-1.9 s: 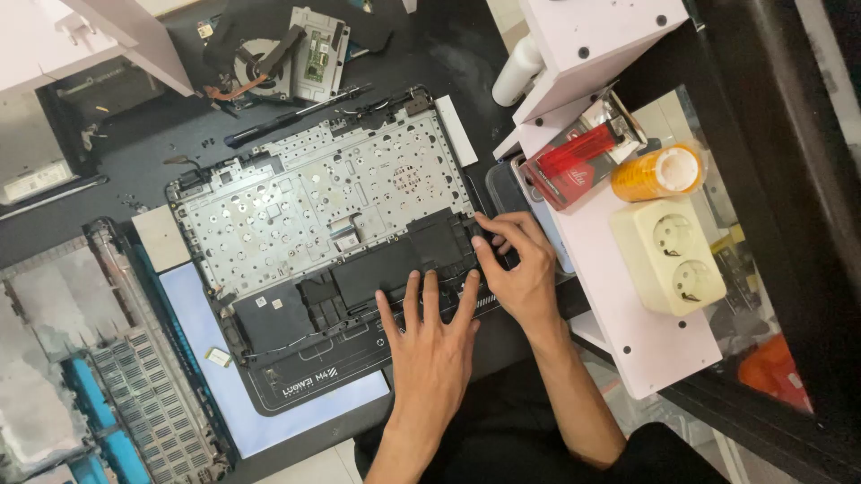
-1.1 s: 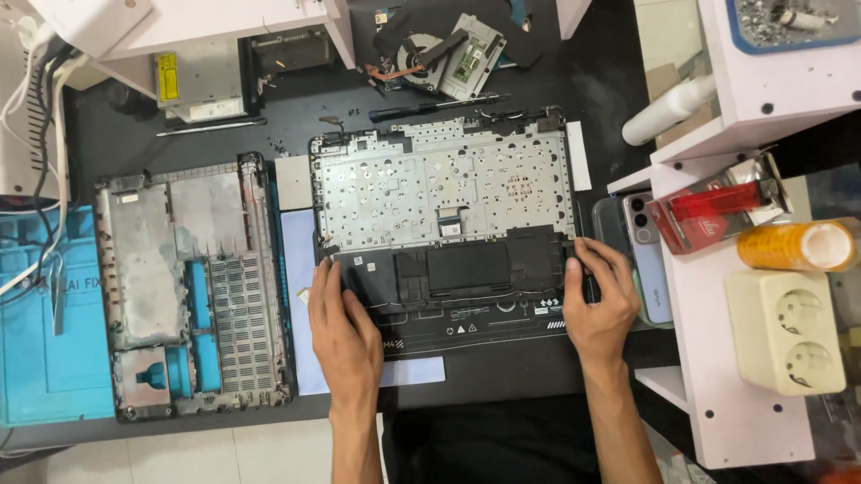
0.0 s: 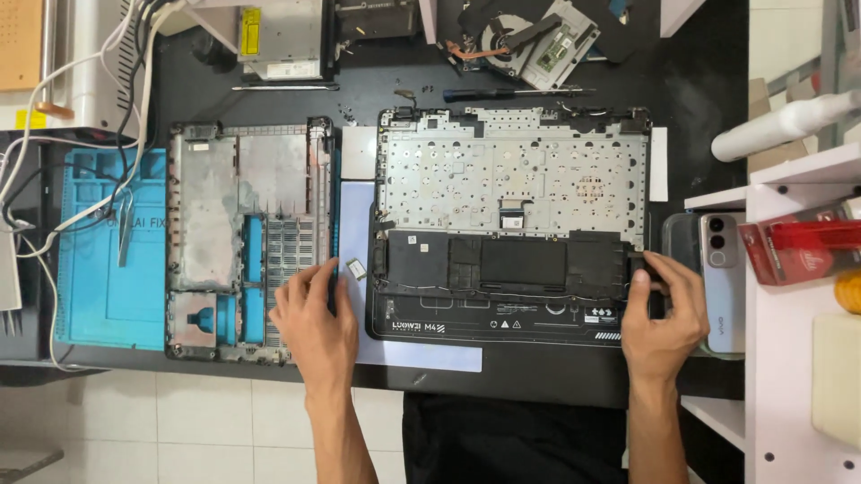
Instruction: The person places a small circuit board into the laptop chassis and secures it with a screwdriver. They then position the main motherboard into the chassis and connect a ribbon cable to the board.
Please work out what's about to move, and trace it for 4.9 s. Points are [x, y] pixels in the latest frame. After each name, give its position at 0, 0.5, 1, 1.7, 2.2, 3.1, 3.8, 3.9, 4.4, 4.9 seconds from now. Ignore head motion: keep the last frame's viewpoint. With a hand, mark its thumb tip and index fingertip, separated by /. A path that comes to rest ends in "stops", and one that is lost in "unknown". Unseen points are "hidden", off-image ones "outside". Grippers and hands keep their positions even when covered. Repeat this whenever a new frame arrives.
silver touchpad module with green circuit board: [557, 47] [557, 47] [557, 47] [557, 47] [557, 47] [588, 23] [638, 76] [602, 177] [540, 247] [546, 248]
small silver rectangular component: [357, 269] [359, 275] [359, 259] [359, 236] [363, 236] [370, 235] stops
left hand: [342, 280]/[335, 261] [360, 280]/[347, 270] [416, 247]/[410, 242] [353, 231]/[350, 228] [445, 151]/[437, 130] [583, 57]/outside [645, 123]/[647, 15] [608, 224]/[628, 126] [517, 239]/[565, 218] [533, 239]/[568, 222]
right hand: [644, 271]/[650, 253] [650, 272]/[656, 254] [659, 265]/[660, 248] [653, 277]/[656, 259] [653, 273]/[654, 260] [650, 275]/[655, 263] [653, 275]/[656, 263] [652, 274]/[655, 262] [651, 276]/[652, 264] [635, 281]/[640, 268]

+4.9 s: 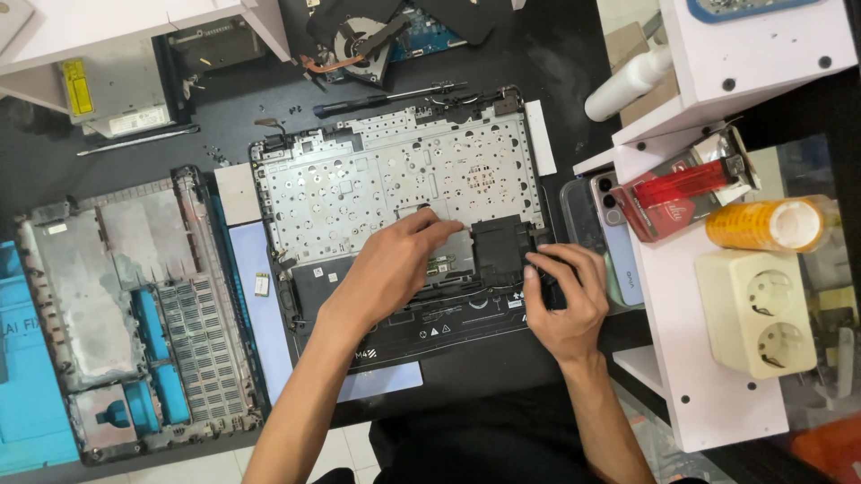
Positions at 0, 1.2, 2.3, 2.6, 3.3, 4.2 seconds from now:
silver touchpad module with green circuit board: [445, 255] [403, 262] [436, 265] stops
left hand: [427, 251]/[457, 226] [356, 274]/[365, 221] [394, 263]/[397, 244] [394, 264]/[406, 245] [402, 268]/[409, 243] [409, 272]/[407, 245]
right hand: [534, 268]/[534, 256] [557, 262]/[551, 242] [513, 299]/[536, 245] [511, 298]/[542, 245] [543, 274]/[555, 245] [499, 300]/[513, 256]

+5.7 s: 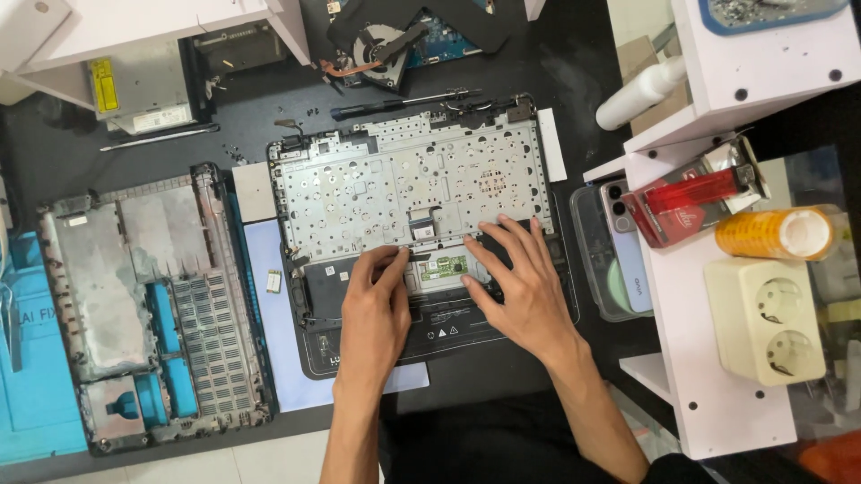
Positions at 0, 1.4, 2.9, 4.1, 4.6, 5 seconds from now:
silver touchpad module with green circuit board: [447, 270] [441, 270] [449, 293] stops
screwdriver with blue and black handle: [401, 104] [401, 104] [135, 124] [97, 175] [123, 154] [157, 120]
cluster of tiny black screws: [234, 153] [234, 153] [234, 153] [234, 153] [229, 157] [257, 125]
left hand: [398, 282]/[406, 251] [387, 240]/[388, 220] [106, 115]/[98, 119] [64, 184]/[61, 182] [91, 167]/[89, 162] [128, 133]/[130, 121]
right hand: [466, 280]/[466, 240] [454, 263]/[457, 244] [451, 263]/[454, 250] [338, 188]/[342, 138] [346, 197]/[351, 149] [346, 199]/[351, 149]

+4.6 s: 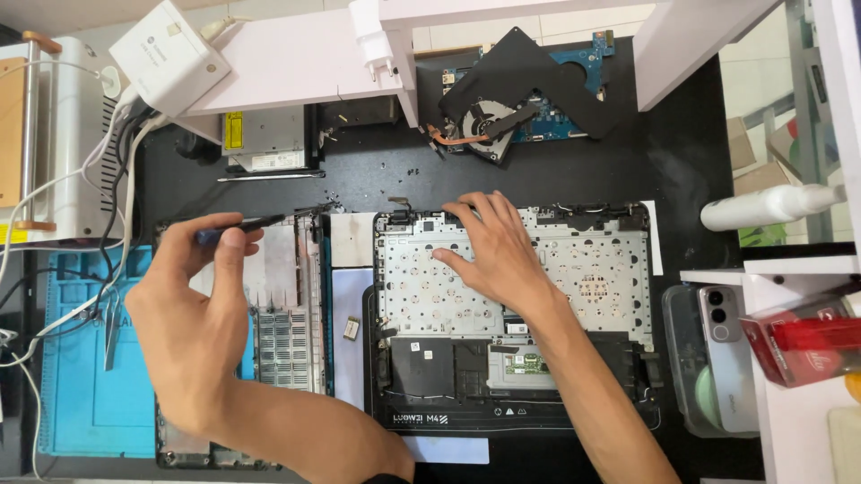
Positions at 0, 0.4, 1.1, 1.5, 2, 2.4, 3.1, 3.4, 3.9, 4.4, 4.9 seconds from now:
screwdriver with blue and black handle: [265, 222] [300, 192] [306, 182] [351, 188] [414, 187] [416, 186] [415, 193] [398, 199] [419, 189] [485, 184] [682, 269]
cluster of tiny black screws: [332, 203] [362, 176] [361, 177] [417, 192] [461, 206] [458, 207] [458, 213] [448, 215] [467, 205] [514, 192] [644, 284]
left hand: [233, 228]/[228, 220] [270, 199]/[271, 185] [275, 187]/[277, 180] [305, 191]/[310, 181] [358, 191]/[361, 180] [355, 192]/[358, 183] [346, 195]/[339, 198] [335, 206]/[327, 208] [352, 201]/[340, 202] [400, 205]/[394, 200] [629, 282]/[628, 263]
right hand: [438, 256]/[448, 208] [436, 257]/[448, 206] [435, 258]/[447, 207] [455, 223]/[461, 198] [470, 213]/[470, 198] [472, 211]/[473, 201] [483, 215]/[481, 204] [482, 218]/[480, 206] [503, 209]/[501, 185] [555, 219]/[564, 174] [677, 344]/[706, 321]

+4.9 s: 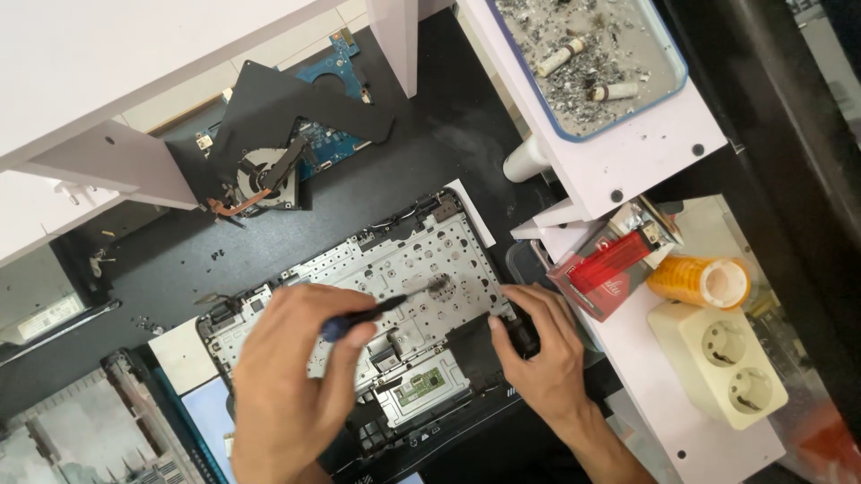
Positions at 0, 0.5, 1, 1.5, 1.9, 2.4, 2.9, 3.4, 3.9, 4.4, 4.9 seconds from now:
screwdriver with blue and black handle: [377, 309] [485, 345] [426, 337] [349, 372] [337, 418] [327, 425] [334, 431] hidden hidden hidden hidden
cluster of tiny black screws: [439, 284] [452, 303] [467, 324] [375, 357] hidden hidden hidden hidden hidden hidden hidden
left hand: [374, 320]/[361, 306] [505, 355]/[488, 337] [440, 347]/[426, 328] [374, 378]/[348, 371] [349, 430]/[328, 420] [340, 437]/[318, 422] [342, 444]/[330, 427] [331, 410]/[306, 424] [366, 469]/[355, 432] [358, 473]/[348, 456] [333, 473]/[323, 441]
right hand: [498, 317]/[507, 289] [523, 347]/[536, 323] [519, 347]/[526, 327] [464, 379]/[464, 362] [407, 403]/[393, 376] stops

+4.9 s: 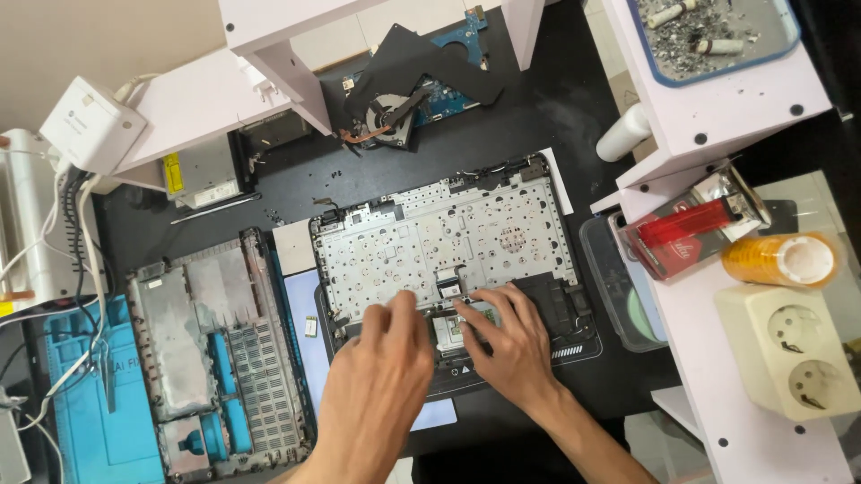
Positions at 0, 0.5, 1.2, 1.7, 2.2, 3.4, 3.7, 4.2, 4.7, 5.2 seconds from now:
screwdriver with blue and black handle: hidden hidden [411, 321] [185, 230] [187, 205] [191, 208] [194, 208] [252, 214] [212, 214] [146, 241]
cluster of tiny black screws: hidden hidden hidden [260, 189] [255, 172] [252, 207] [257, 207] [339, 213] [304, 196] [243, 204]
left hand: [395, 356]/[393, 326] [423, 341]/[393, 338] [381, 369]/[386, 337] [172, 227]/[158, 230] [177, 201]/[164, 205] [159, 194]/[169, 207] [163, 194]/[171, 206] [202, 197]/[221, 203] [171, 204]/[188, 208] [83, 241]/[113, 248]
right hand: [466, 328]/[457, 302] [466, 325]/[459, 300] [465, 323]/[457, 299] [477, 334]/[446, 310] [436, 282]/[425, 275] [391, 258]/[386, 238] [392, 258]/[387, 238] [388, 249]/[382, 217] [384, 240]/[387, 230] [307, 207]/[307, 204]

